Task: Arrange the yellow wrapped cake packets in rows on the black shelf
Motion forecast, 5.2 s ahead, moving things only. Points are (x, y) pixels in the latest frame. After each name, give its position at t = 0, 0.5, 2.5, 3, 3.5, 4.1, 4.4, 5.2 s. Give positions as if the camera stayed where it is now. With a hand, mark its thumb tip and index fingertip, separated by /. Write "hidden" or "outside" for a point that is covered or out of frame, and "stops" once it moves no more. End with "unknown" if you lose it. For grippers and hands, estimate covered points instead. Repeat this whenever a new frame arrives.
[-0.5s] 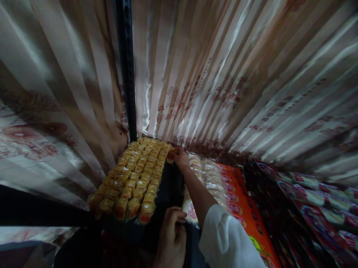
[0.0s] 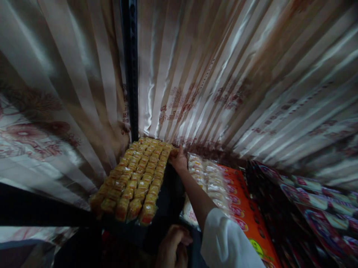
yellow wrapped cake packet: hidden hidden hidden hidden outside (154, 254) (164, 247) (178, 205)
left hand: (182, 248)/(191, 246) outside/(181, 267) unknown
right hand: (172, 158)/(181, 146) (175, 168)/(183, 156) unknown

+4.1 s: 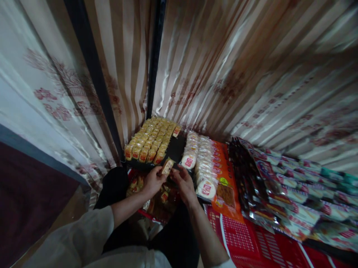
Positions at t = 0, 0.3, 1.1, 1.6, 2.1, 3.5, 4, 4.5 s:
yellow wrapped cake packet: (167, 167) (172, 163) (181, 148) (180, 132) (178, 130) stops
left hand: (165, 175)/(165, 169) (168, 174)/(170, 164) (179, 166)/(180, 152) (180, 139)/(180, 137) (178, 135)/(180, 134) unknown
right hand: (175, 169)/(177, 165) (175, 165)/(175, 162) (181, 147)/(184, 145) (181, 135)/(183, 132) (179, 131)/(180, 129) (179, 135)/(183, 129) (178, 134)/(178, 132) (177, 136)/(174, 134)

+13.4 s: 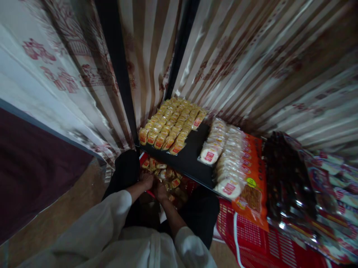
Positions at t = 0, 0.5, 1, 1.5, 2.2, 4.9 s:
yellow wrapped cake packet: hidden (159, 178) (170, 180) (198, 159) (201, 128) (197, 125)
left hand: (151, 184)/(153, 183) (155, 182)/(158, 176) (168, 185)/(168, 178) (186, 181)/(196, 167) (206, 149)/(203, 138) (205, 148)/(207, 140)

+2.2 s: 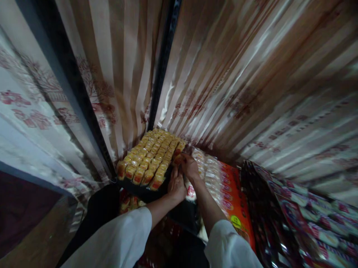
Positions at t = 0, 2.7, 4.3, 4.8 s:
right hand: (182, 159)/(180, 153) (180, 162)/(183, 155) (142, 225)/(139, 220) unknown

